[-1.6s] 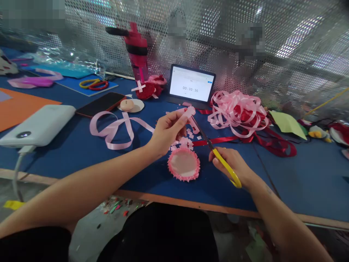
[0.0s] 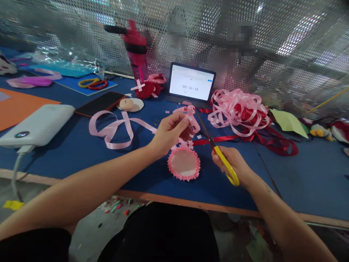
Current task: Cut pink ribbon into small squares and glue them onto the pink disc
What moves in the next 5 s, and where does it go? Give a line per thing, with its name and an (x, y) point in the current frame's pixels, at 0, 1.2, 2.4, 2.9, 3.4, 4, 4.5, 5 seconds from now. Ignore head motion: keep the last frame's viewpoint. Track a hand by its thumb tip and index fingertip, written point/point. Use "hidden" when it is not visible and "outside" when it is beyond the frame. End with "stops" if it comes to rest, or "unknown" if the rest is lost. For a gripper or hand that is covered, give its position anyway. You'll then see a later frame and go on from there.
left hand: (192, 119)/(191, 127) (192, 124)/(191, 131) (187, 117)/(190, 122) (185, 121)/(192, 116) (188, 119)/(186, 118) (190, 122)/(187, 121) stops
right hand: (210, 157)/(217, 163) (212, 165)/(211, 164) (214, 161)/(209, 159) (215, 163)/(211, 155) (208, 165)/(213, 162) (207, 162)/(212, 165) (205, 162)/(212, 166) (206, 160)/(214, 167)

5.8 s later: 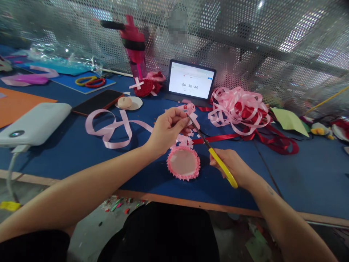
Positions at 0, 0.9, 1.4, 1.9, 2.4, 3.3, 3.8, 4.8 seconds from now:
yellow-handled scissors: (214, 154) (218, 147) (223, 143) (215, 153) (214, 153) (218, 148) (215, 152) (214, 153)
left hand: (188, 120)/(186, 120) (208, 155)/(205, 151) (198, 132)/(197, 138) (187, 116)/(185, 121) (191, 121)/(189, 126) (186, 115)/(189, 119) (188, 116)/(186, 122) (190, 120)/(189, 126)
right hand: (206, 159)/(213, 165) (206, 157)/(208, 157) (217, 153)/(214, 155) (213, 167)/(209, 161) (211, 166)/(210, 165) (216, 158)/(210, 159) (213, 164)/(209, 161) (208, 161)/(215, 165)

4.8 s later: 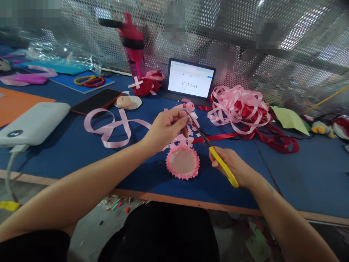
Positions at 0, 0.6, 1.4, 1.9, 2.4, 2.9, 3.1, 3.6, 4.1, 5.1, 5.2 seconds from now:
left hand: (189, 119)/(188, 125) (179, 109)/(181, 113) (188, 116)/(185, 121) (191, 118)/(188, 122) (189, 119)/(187, 121) (185, 114)/(186, 114) (187, 114)/(185, 119) (189, 118)/(188, 124) (190, 120)/(188, 125) (189, 116)/(187, 121) (187, 115)/(185, 120)
right hand: (208, 161)/(215, 164) (215, 158)/(210, 156) (210, 160)/(210, 160) (209, 159)/(209, 161) (206, 158)/(213, 162) (208, 159)/(212, 159) (207, 159)/(213, 161) (210, 160)/(212, 162) (207, 160)/(209, 162) (211, 160)/(209, 159) (212, 161)/(207, 157)

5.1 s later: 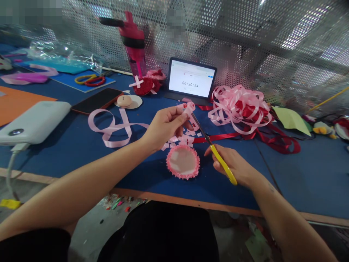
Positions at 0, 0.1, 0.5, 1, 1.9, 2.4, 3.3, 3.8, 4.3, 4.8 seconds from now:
left hand: (189, 116)/(187, 121) (188, 115)/(186, 119) (190, 118)/(189, 124) (191, 121)/(189, 125) (189, 115)/(187, 118) (190, 118)/(189, 122) (189, 120)/(188, 123) (179, 107)/(180, 113) (180, 110)/(181, 113) (186, 110)/(183, 116)

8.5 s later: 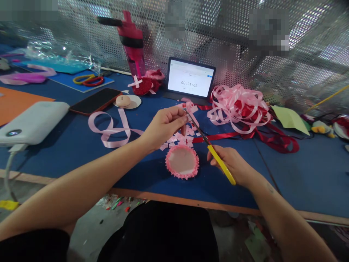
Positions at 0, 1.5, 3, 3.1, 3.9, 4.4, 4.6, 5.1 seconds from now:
right hand: (205, 158)/(211, 162) (209, 160)/(211, 161) (212, 154)/(209, 154) (212, 157)/(208, 154) (209, 160)/(210, 161) (205, 160)/(210, 163) (205, 158)/(212, 163) (211, 156)/(210, 156)

